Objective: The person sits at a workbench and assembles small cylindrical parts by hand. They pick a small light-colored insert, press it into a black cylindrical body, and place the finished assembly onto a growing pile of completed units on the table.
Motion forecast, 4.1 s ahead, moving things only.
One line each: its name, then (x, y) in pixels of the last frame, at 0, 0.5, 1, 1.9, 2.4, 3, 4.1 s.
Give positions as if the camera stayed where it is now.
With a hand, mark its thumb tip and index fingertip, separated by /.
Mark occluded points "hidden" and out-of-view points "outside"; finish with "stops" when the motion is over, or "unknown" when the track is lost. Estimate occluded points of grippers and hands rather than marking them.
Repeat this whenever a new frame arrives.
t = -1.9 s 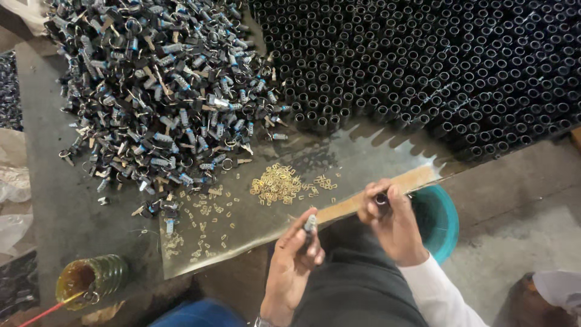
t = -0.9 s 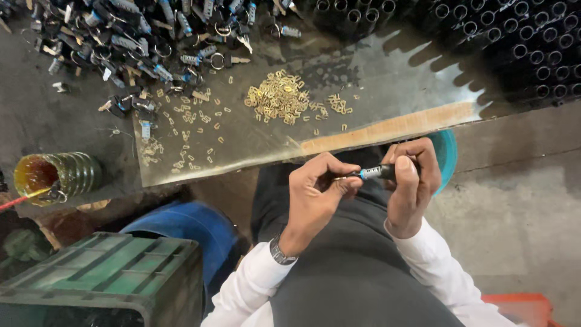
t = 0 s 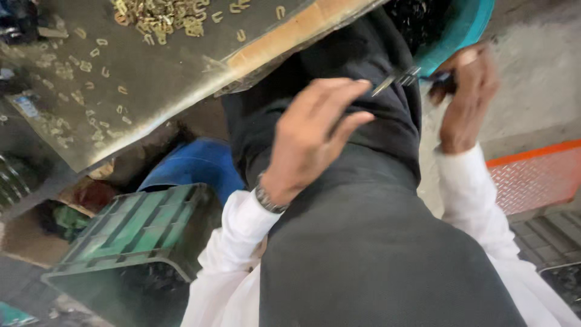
silver lock core with keys: hidden hidden hidden (344, 99) (339, 92) (330, 90) (284, 112)
small brass wafer: hidden hidden hidden (294, 98) (297, 97) (303, 85) hidden
right hand: (470, 54)/(449, 66) (425, 47)/(415, 36) (323, 79)/(326, 59) (343, 114)/(324, 87) (348, 90)/(337, 84) (340, 95)/(332, 88) (359, 60)/(363, 43)

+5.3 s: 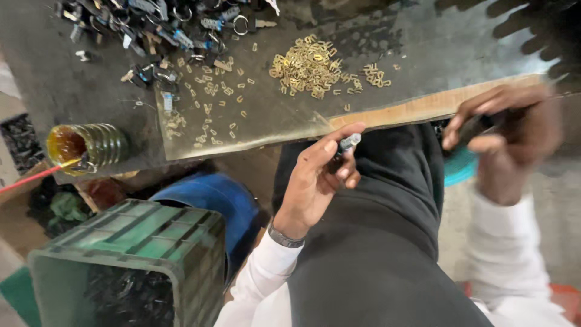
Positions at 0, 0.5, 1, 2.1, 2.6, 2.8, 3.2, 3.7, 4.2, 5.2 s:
silver lock core with keys: (348, 144) (383, 163) (409, 178) hidden hidden hidden hidden hidden hidden hidden
black cylindrical lock housing: (474, 129) (426, 164) (440, 179) hidden hidden hidden hidden hidden hidden hidden
silver lock core with keys: hidden hidden hidden hidden (318, 122) (370, 160) (388, 167) (379, 157) (371, 156) (376, 158)
left hand: (334, 148)/(355, 131) (367, 172)/(365, 162) (390, 180)/(391, 177) (213, 34)/(207, 14) (320, 121)/(315, 111) (362, 146)/(358, 126) (344, 134)/(344, 127) (355, 156)/(355, 148) (361, 152)/(360, 142) (361, 158)/(360, 151)
right hand: (477, 143)/(492, 118) (448, 147)/(441, 150) (442, 163)/(441, 166) (484, 145)/(479, 139) (366, 162)/(383, 128) (358, 165)/(348, 165) (395, 169)/(376, 169) (390, 159)/(378, 153) (383, 154)/(371, 161) (372, 165)/(394, 171)

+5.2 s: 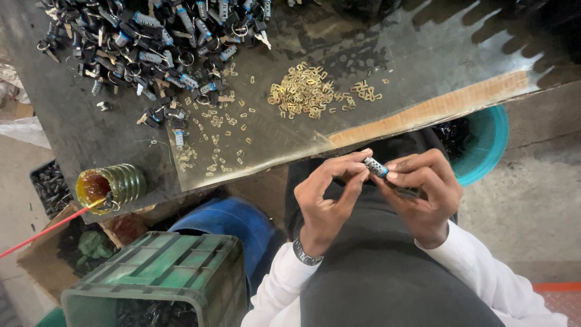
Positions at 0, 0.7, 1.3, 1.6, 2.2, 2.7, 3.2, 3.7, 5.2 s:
silver lock core with keys: (378, 168) (377, 168) (376, 177) (352, 173) (353, 179) (353, 168) (361, 168) (364, 176) (432, 187)
black cylindrical lock housing: hidden hidden hidden hidden outside (549, 6) (440, 139) (409, 153) (456, 179)
left hand: (362, 170)/(360, 163) (363, 169)/(359, 164) (366, 179)/(360, 160) (353, 180)/(357, 168) (360, 182)/(362, 173) (360, 173)/(366, 155) (350, 172)/(356, 163) (356, 183)/(373, 186) (420, 193)/(420, 189)
right hand: (376, 175)/(397, 179) (375, 175)/(389, 183) (374, 183)/(390, 193) (428, 157)/(444, 148) (540, 22)/(567, 28) (534, 38)/(566, 28) (428, 150)/(429, 131) (427, 158)/(406, 139) (444, 162)/(444, 176)

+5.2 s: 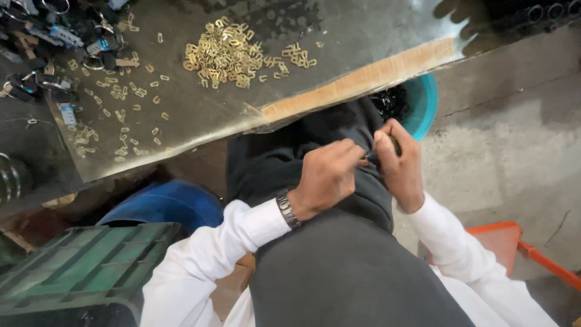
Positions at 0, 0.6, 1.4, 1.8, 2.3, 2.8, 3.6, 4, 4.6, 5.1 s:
silver lock core with keys: (367, 157) (376, 154) (290, 91) (283, 95) (275, 86) stops
black cylindrical lock housing: (389, 148) (393, 155) (349, 106) (325, 99) (349, 102) (339, 131) (343, 118) (332, 118) (331, 116) (352, 135)
small curved silver insert: hidden hidden hidden hidden (311, 102) (316, 139) (325, 123) (315, 122) (319, 115) hidden
left hand: (356, 163)/(356, 159) (380, 160)/(376, 151) (282, 105)/(279, 82) (278, 104)/(277, 84) (274, 101)/(256, 70) (318, 145)/(312, 127) (328, 135)/(321, 110) (318, 132)/(314, 112) (319, 128)/(323, 100) (255, 109)/(248, 92)
right hand: (379, 132)/(378, 145) (402, 132)/(388, 147) (313, 105)/(322, 87) (298, 103)/(293, 80) (316, 110)/(320, 93) (343, 132)/(327, 138) (357, 120)/(333, 109) (335, 120)/(325, 111) (333, 117)/(326, 106) (360, 114)/(347, 129)

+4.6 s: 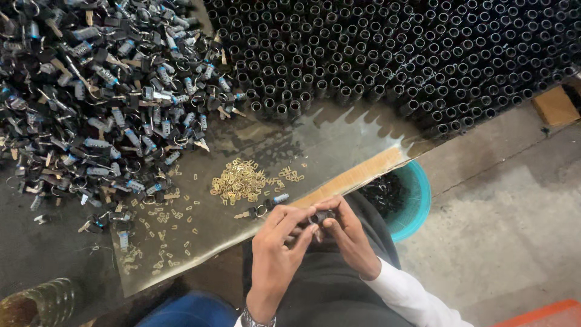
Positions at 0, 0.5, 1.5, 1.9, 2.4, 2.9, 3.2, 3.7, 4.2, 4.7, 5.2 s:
silver lock core with keys: (278, 199) (278, 199) (301, 245) (310, 251) (324, 240) (342, 249) hidden hidden hidden hidden hidden
black cylindrical lock housing: (324, 217) (343, 230) (339, 227) (353, 230) (346, 235) (363, 242) (380, 237) hidden hidden hidden hidden
silver lock core with keys: hidden hidden hidden hidden hidden hidden hidden hidden (170, 158) (244, 226) (337, 236)
left hand: (313, 229)/(312, 208) (262, 221)/(256, 210) (295, 257)/(300, 243) (298, 265)/(314, 282) (317, 247)/(324, 262) (342, 254)/(331, 258) (366, 246)/(363, 243) (290, 240)/(282, 220) (173, 161)/(164, 155) (242, 237)/(232, 233) (286, 223)/(266, 195)
right hand: (325, 218)/(318, 209) (345, 213)/(339, 225) (344, 211)/(338, 220) (358, 211)/(352, 222) (350, 217)/(347, 226) (353, 222)/(360, 234) (375, 216)/(378, 233) (430, 188)/(422, 183) (333, 235)/(328, 227) (311, 282)/(310, 240) (344, 236)/(334, 250)

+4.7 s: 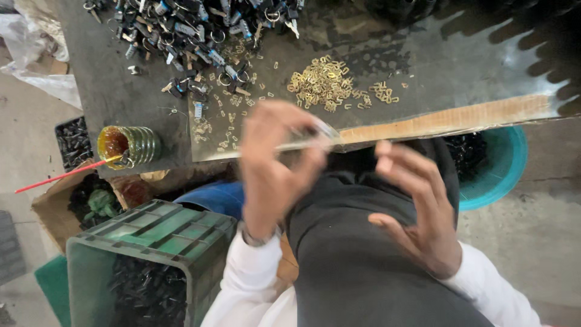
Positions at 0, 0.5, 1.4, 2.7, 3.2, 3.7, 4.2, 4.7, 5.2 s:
silver lock core with keys: (322, 130) (410, 179) (392, 169) (389, 175) (392, 175) (395, 175) (354, 172) (351, 167) (368, 154)
black cylindrical lock housing: hidden hidden hidden hidden hidden hidden hidden outside (450, 126)
small brass wafer: hidden hidden (376, 162) (383, 171) (386, 170) hidden hidden hidden hidden
left hand: (316, 141)/(309, 133) (360, 146)/(349, 108) (367, 163)/(370, 155) (377, 173)/(375, 166) (378, 173)/(378, 166) (387, 179)/(386, 169) (354, 177)/(358, 168) (361, 173)/(360, 161) (355, 160)/(365, 145)
right hand: (376, 213)/(393, 170) (419, 181)/(399, 192) (390, 179)/(398, 167) (386, 187)/(401, 180) (388, 188)/(403, 180) (390, 190)/(402, 181) (402, 167)/(413, 144) (451, 11)/outside (449, 138)/(459, 116)

